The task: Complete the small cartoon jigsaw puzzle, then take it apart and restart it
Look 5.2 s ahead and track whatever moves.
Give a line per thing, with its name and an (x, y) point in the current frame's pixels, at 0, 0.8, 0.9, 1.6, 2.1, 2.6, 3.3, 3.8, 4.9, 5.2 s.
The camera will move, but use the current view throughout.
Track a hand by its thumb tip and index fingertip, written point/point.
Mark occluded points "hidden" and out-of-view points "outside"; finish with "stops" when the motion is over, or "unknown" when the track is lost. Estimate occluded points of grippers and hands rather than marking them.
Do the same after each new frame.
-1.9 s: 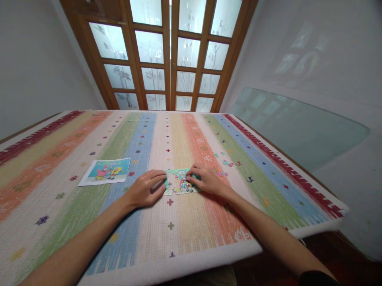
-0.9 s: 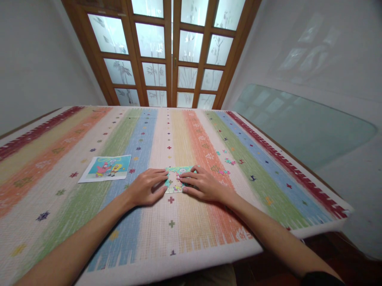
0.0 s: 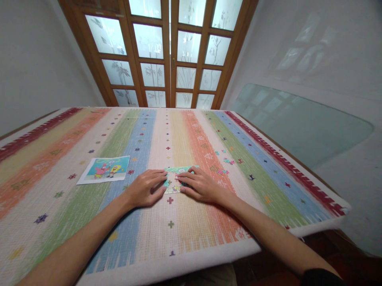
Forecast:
pink and turquoise puzzle piece: (232, 162) hidden hidden (230, 161) (227, 161) (227, 165) (195, 181) (189, 184) (177, 182) (177, 182)
right hand: (180, 190)/(176, 182) (211, 158)/(204, 157) (223, 153)/(214, 153) (227, 164)/(224, 161) (226, 164)/(224, 161) (225, 168)/(227, 167) (197, 180)/(196, 181) (195, 189)/(189, 191) (184, 198)/(176, 191) (182, 199)/(176, 192)

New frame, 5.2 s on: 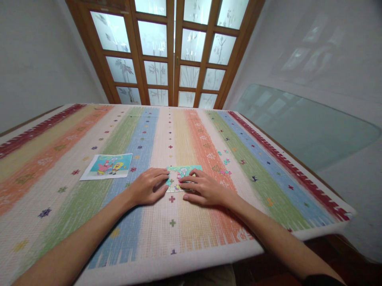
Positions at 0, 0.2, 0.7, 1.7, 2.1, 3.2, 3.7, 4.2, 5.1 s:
turquoise patterned puzzle piece: (227, 152) (227, 152) (226, 152) (225, 153) (225, 157) (217, 159) (189, 173) (189, 179) (184, 174)
right hand: (184, 198)/(177, 191) (186, 196)/(179, 186) (217, 157)/(214, 149) (229, 160)/(220, 153) (227, 163)/(224, 161) (218, 157)/(217, 159) (192, 176)/(186, 177) (191, 184)/(187, 183) (188, 187)/(183, 179)

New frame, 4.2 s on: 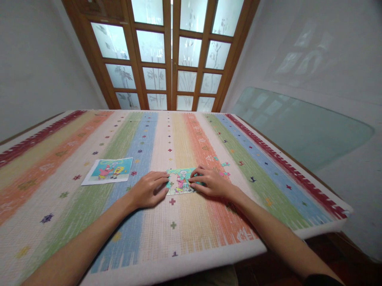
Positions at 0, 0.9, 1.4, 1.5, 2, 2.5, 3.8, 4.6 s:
turquoise patterned puzzle piece: (189, 181) (184, 176) (179, 176) (177, 176) (175, 175) (176, 176) hidden hidden
right hand: (191, 186)/(187, 185) (188, 189)/(183, 181) (183, 192)/(177, 180) (181, 192)/(175, 179) (179, 192)/(173, 178) (180, 189)/(174, 179) (184, 184)/(178, 173) (203, 165)/(201, 164)

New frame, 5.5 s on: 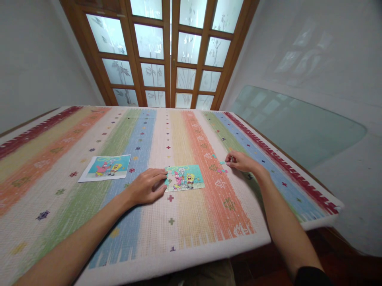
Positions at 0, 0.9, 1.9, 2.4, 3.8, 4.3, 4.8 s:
small multicolored puzzle piece: (226, 162) (227, 161) (189, 180) (185, 181) (172, 179) stops
right hand: (226, 164)/(226, 164) (227, 162)/(228, 162) (190, 183)/(189, 184) (186, 182)/(187, 184) (173, 183)/(171, 181) (173, 180)/(172, 179) (171, 179)/(170, 179)

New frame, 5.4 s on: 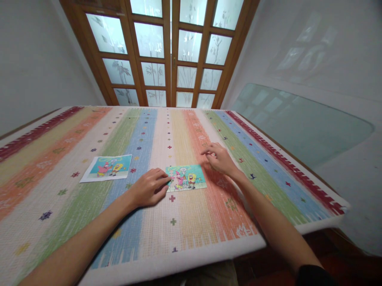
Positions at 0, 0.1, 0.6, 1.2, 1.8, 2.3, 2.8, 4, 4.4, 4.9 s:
pink puzzle piece: hidden hidden (223, 170) (220, 169) (183, 181) (182, 180) (180, 182) (176, 182) (176, 182) hidden
right hand: (207, 155)/(201, 157) (216, 153)/(210, 154) (221, 172)/(222, 170) (218, 173)/(221, 171) (185, 183)/(185, 183) (185, 183)/(183, 182) (183, 185)/(180, 186) (181, 193)/(175, 191) (181, 192)/(174, 191) (203, 165)/(202, 168)

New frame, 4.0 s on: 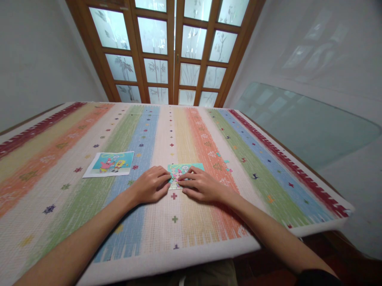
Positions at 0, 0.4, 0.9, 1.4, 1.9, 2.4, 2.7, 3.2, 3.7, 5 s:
light blue and pink puzzle piece: (230, 170) (230, 170) (230, 170) (230, 170) (228, 168) (205, 170) (188, 176) (188, 174) (181, 175) (177, 176)
right hand: (183, 191)/(176, 189) (183, 190)/(176, 189) (206, 164)/(204, 166) (230, 173)/(229, 169) (228, 173)/(230, 169) (205, 172)/(206, 173) (190, 178)/(188, 180) (193, 179)/(189, 181) (188, 187)/(178, 180) (179, 196)/(173, 181)

